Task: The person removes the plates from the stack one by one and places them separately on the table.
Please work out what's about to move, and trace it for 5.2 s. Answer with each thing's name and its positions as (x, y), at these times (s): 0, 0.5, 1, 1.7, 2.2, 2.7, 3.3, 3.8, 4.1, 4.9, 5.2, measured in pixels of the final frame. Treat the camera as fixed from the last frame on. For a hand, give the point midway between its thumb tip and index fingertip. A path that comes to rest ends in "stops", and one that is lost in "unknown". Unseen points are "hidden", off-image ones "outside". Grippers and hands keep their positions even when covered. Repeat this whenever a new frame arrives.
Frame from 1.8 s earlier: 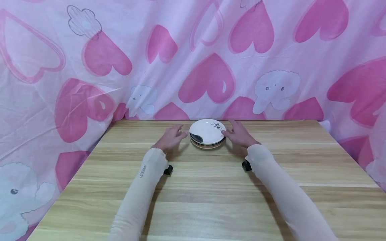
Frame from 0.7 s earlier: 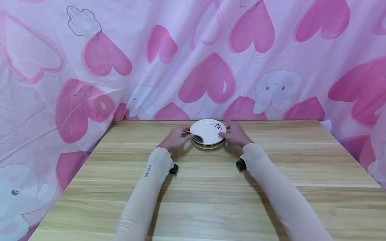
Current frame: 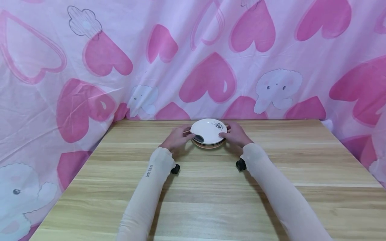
white plate with black patch and flower print: (209, 131) (209, 132) (208, 131) (207, 131) (204, 132) (202, 132) (201, 131) (198, 131) (196, 131) (188, 131) (184, 131)
left hand: (195, 130) (195, 131) (194, 131) (194, 131) (190, 130) (187, 129) (185, 130) (182, 131) (181, 131) (172, 132) (168, 132)

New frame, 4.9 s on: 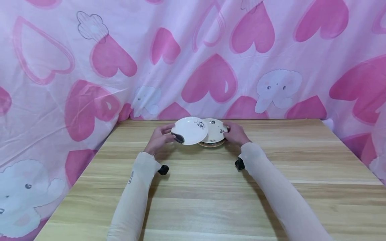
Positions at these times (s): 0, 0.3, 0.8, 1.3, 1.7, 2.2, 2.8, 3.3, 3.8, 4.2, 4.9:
white plate with black patch and flower print: (190, 131) (187, 131) (185, 131) (182, 130) (180, 131) (176, 132) (174, 134) stops
left hand: (174, 131) (171, 131) (169, 131) (166, 131) (164, 131) (160, 133) stops

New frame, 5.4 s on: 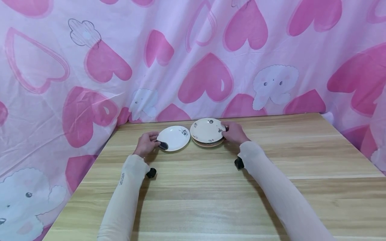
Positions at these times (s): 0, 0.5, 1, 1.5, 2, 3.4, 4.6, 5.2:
left hand: (158, 138) (158, 138) (157, 134) (162, 131) (175, 132) (193, 130) (192, 132) (189, 132)

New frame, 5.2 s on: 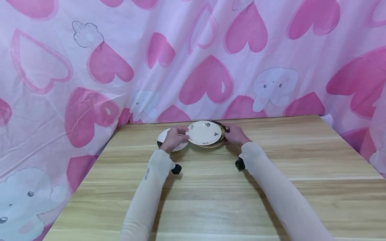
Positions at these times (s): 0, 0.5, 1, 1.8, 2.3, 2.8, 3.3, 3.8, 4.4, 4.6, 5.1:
cream plate with small rim pictures: (204, 133) (202, 133) (203, 134) (198, 137) (194, 138) (190, 141) (185, 143) (182, 146) (178, 151) (178, 153) (176, 157)
left hand: (189, 134) (187, 134) (187, 134) (182, 136) (178, 137) (174, 139) (169, 141) (166, 143) (162, 147) (162, 148) (162, 150)

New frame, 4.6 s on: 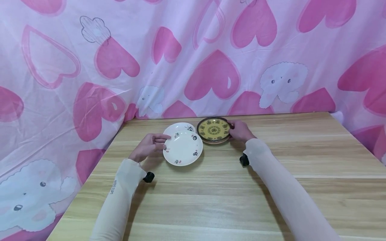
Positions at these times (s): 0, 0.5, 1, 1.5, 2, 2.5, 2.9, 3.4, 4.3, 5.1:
cream plate with small rim pictures: (183, 148) (181, 152) (180, 157) (179, 160) (179, 162) (178, 163) stops
left hand: (167, 143) (167, 145) (167, 148) (166, 150) (166, 151) (165, 152) (166, 152) stops

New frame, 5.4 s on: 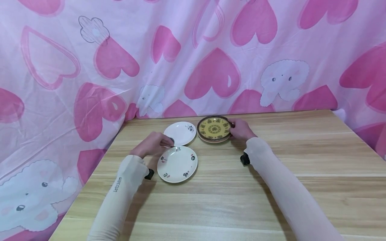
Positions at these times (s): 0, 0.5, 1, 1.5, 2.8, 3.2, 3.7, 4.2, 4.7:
left hand: (170, 148) (181, 136) (192, 132) (198, 130) (199, 134) stops

